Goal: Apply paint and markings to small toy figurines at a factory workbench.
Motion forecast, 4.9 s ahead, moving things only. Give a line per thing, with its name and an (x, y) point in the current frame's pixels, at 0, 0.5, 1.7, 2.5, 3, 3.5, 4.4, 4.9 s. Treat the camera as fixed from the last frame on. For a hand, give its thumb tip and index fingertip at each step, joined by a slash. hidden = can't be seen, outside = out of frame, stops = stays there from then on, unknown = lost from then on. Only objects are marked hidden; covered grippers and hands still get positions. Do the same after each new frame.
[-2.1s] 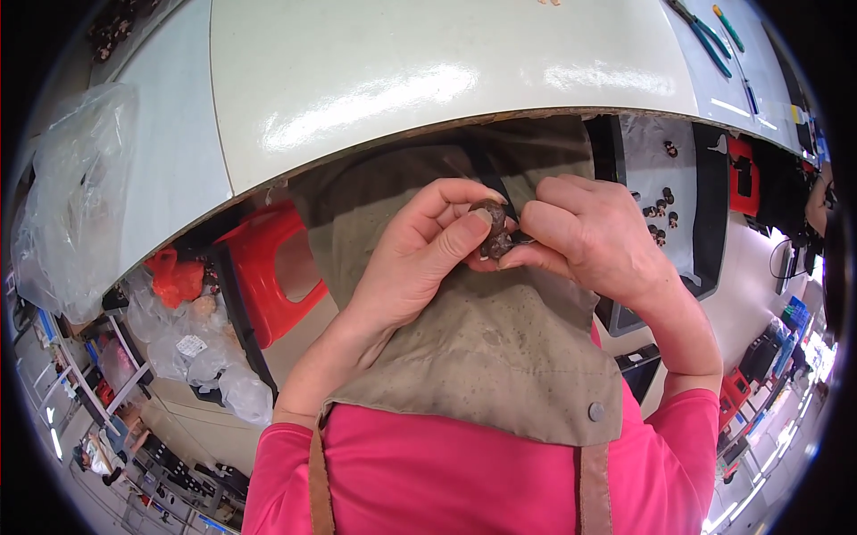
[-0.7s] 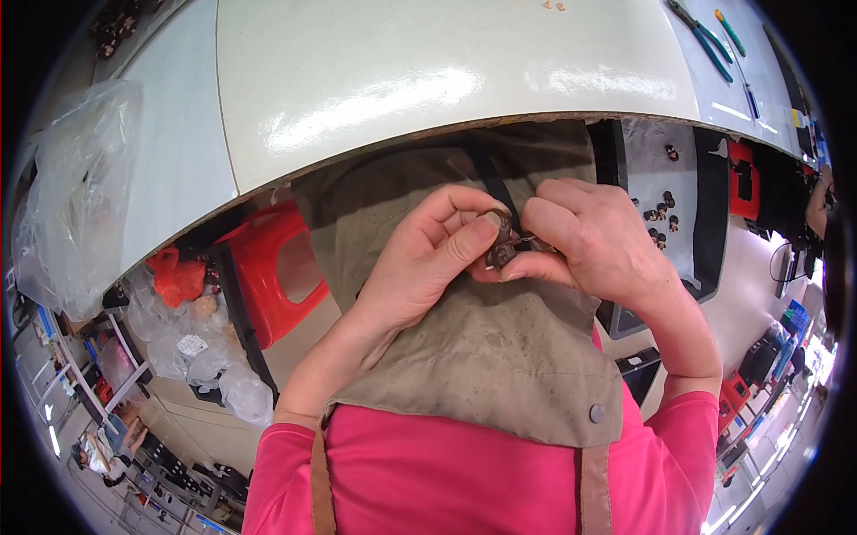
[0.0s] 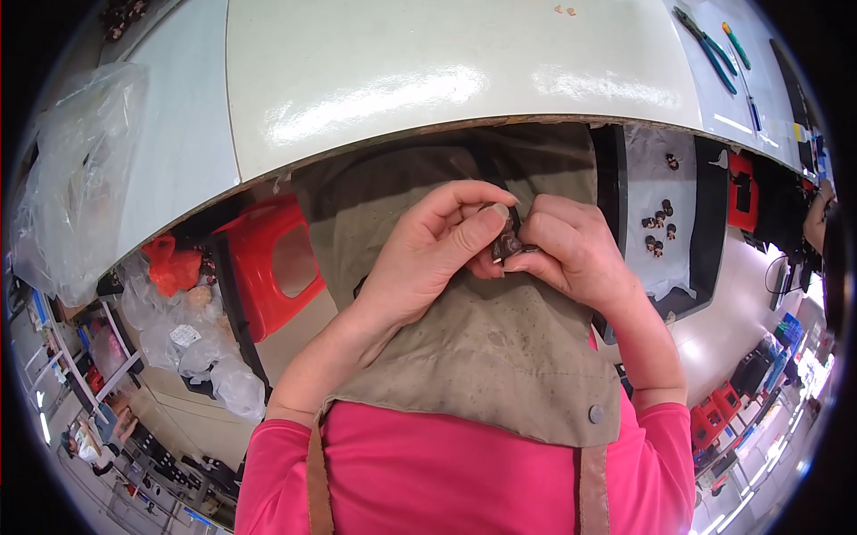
black utility knife: (532, 249) (538, 249) (554, 249) (566, 246) (568, 249) (571, 249) (573, 263) (550, 250)
left hand: (496, 211)/(506, 201) (503, 219)/(508, 215) (513, 226)/(506, 212) (502, 206)/(515, 199) (497, 207)/(511, 200) (501, 199)/(507, 206) (505, 202)/(510, 216) (509, 208)/(512, 215)
right hand: (503, 273)/(536, 242) (509, 281)/(535, 244) (506, 274)/(529, 228) (510, 264)/(538, 222) (511, 261)/(538, 236) (510, 263)/(538, 230) (509, 263)/(527, 242) (541, 252)/(545, 247)

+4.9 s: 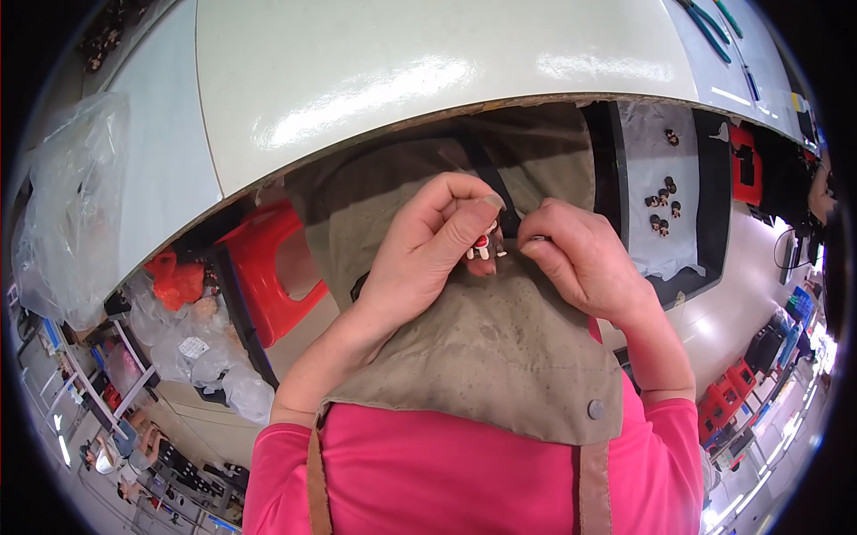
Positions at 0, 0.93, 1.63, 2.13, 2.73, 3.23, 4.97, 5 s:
small brown monkey figurine: (485, 238) (488, 250) (487, 257) (485, 260) (482, 251) (482, 252) (494, 254) (490, 255)
black utility knife: (537, 241) (516, 258) (511, 260) (511, 263) (509, 260) (511, 257) (524, 259) (519, 259)
left hand: (487, 200)/(494, 206) (493, 209)/(498, 217) (495, 214)/(494, 221) (496, 221)/(490, 224) (486, 215)/(493, 219) (485, 216)/(491, 219) (486, 217)/(497, 206) (484, 218)/(496, 205)
right hand: (528, 244)/(532, 237) (504, 270)/(537, 250) (503, 274)/(537, 251) (505, 277)/(539, 255) (502, 275)/(531, 254) (501, 274)/(530, 251) (506, 278)/(531, 252) (506, 282)/(527, 253)

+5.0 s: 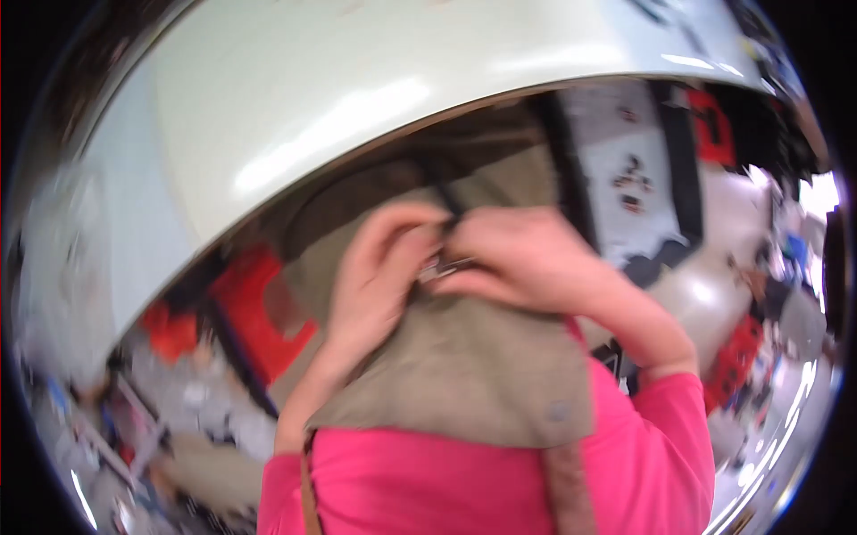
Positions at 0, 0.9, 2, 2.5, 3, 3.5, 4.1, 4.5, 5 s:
small brown monkey figurine: (433, 266) (421, 227) (460, 193) (468, 191) (442, 195) (444, 203) (422, 221) (388, 233) (370, 224)
black utility knife: (459, 265) (484, 263) (534, 187) (537, 199) (515, 196) (514, 204) hidden hidden hidden
left hand: (420, 233)/(431, 219) (396, 221)/(409, 198) (482, 223)/(455, 136) (500, 227)/(476, 140) (469, 224)/(451, 144) (460, 238)/(451, 149) (429, 236)/(435, 151) (405, 247)/(389, 167) (389, 247)/(377, 163)
right hand: (451, 288)/(466, 257) (462, 284)/(460, 279) (528, 193)/(504, 196) (516, 209)/(510, 201) (485, 213)/(480, 196) (486, 220)/(481, 207) (463, 204)/(457, 188) (424, 197)/(427, 201) (402, 231)/(399, 218)

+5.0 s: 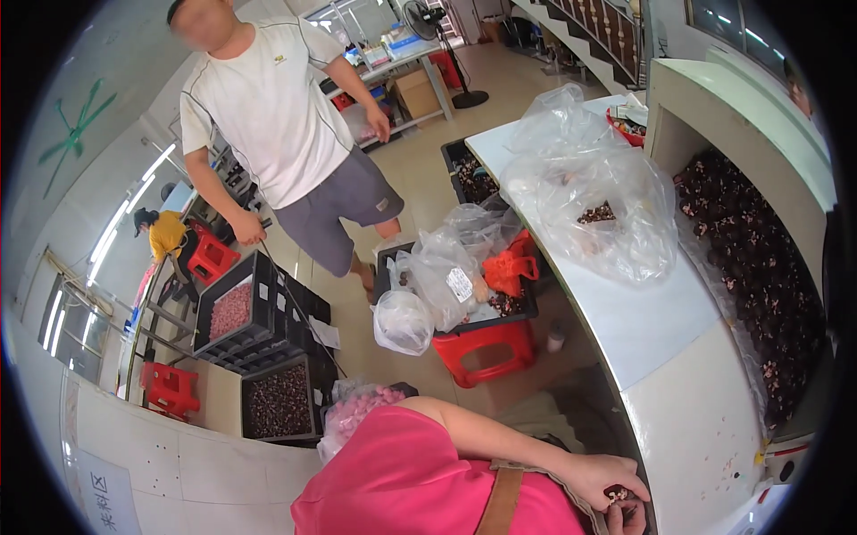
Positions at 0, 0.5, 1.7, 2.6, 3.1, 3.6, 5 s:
small brown monkey figurine: (617, 494) (621, 504) (622, 503) (595, 518) stops
left hand: (606, 502)/(643, 496) (606, 516)/(640, 507) (621, 513)/(630, 512) (581, 522)/(616, 520) stops
right hand: (611, 507)/(612, 503) (611, 515)/(610, 514) (651, 527)/(630, 529) (580, 532)/outside stops

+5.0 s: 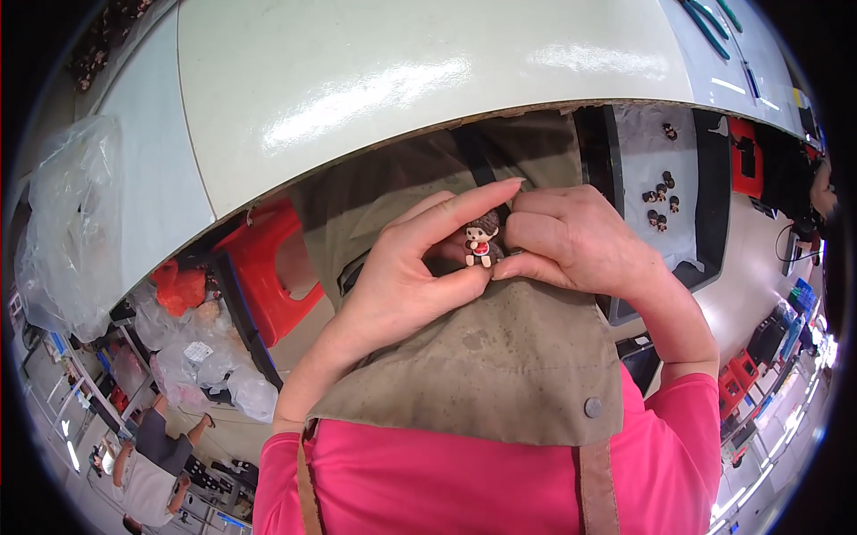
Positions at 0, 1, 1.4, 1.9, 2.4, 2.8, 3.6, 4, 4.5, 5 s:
small brown monkey figurine: (479, 239) (480, 248) (480, 250) (478, 247) (471, 235) (444, 202) (418, 192) (420, 194) (429, 194) (320, 106)
black utility knife: (514, 251) (512, 249) (512, 250) (511, 249) (512, 244) (547, 206) (528, 217) (525, 223) (526, 223) (549, 12)
left hand: (480, 271)/(509, 189) (466, 277)/(508, 202) (466, 277)/(508, 206) (464, 275)/(505, 203) (478, 268)/(498, 185) (449, 216)/(453, 144) (380, 188)/(422, 134) (395, 198)/(424, 139) (393, 194)/(428, 132) (343, 140)/(353, 26)
right hand: (501, 281)/(529, 240) (502, 273)/(530, 235) (505, 273)/(532, 236) (501, 275)/(531, 238) (500, 269)/(536, 234) (517, 209)/(527, 207) (489, 223)/(502, 219) (483, 230)/(493, 224) (484, 232)/(498, 225) outside

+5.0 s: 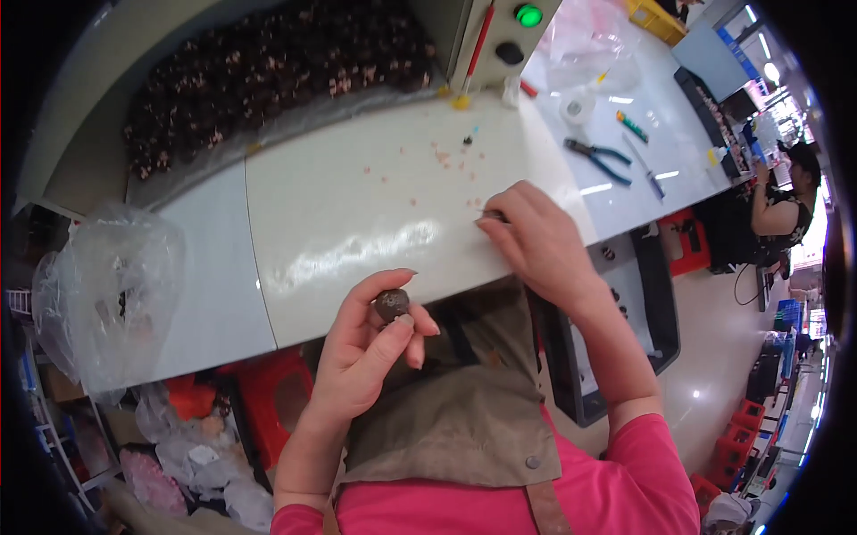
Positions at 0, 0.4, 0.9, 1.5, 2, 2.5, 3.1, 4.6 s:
small brown monkey figurine: (392, 308) (403, 229) (410, 225) (427, 236) (438, 241) (438, 242) (443, 244) (436, 244)
black utility knife: (494, 217) (514, 188) (528, 190) stops
red-handled paintbrush: (478, 47) (478, 47) (468, 45) (546, 162) (545, 201) (531, 213) (532, 210) (524, 218)
left hand: (402, 324)/(404, 271) (423, 239)/(420, 196) (423, 249)/(409, 190) (444, 261)/(431, 204) (455, 264)/(442, 213) stops
right hand: (490, 223)/(499, 212) (496, 158)/(504, 143) (449, 61)/(469, 67) (533, 155)/(525, 147) (511, 205)/(511, 200) (517, 215)/(515, 213) (508, 212)/(508, 210) (499, 224)/(500, 222)

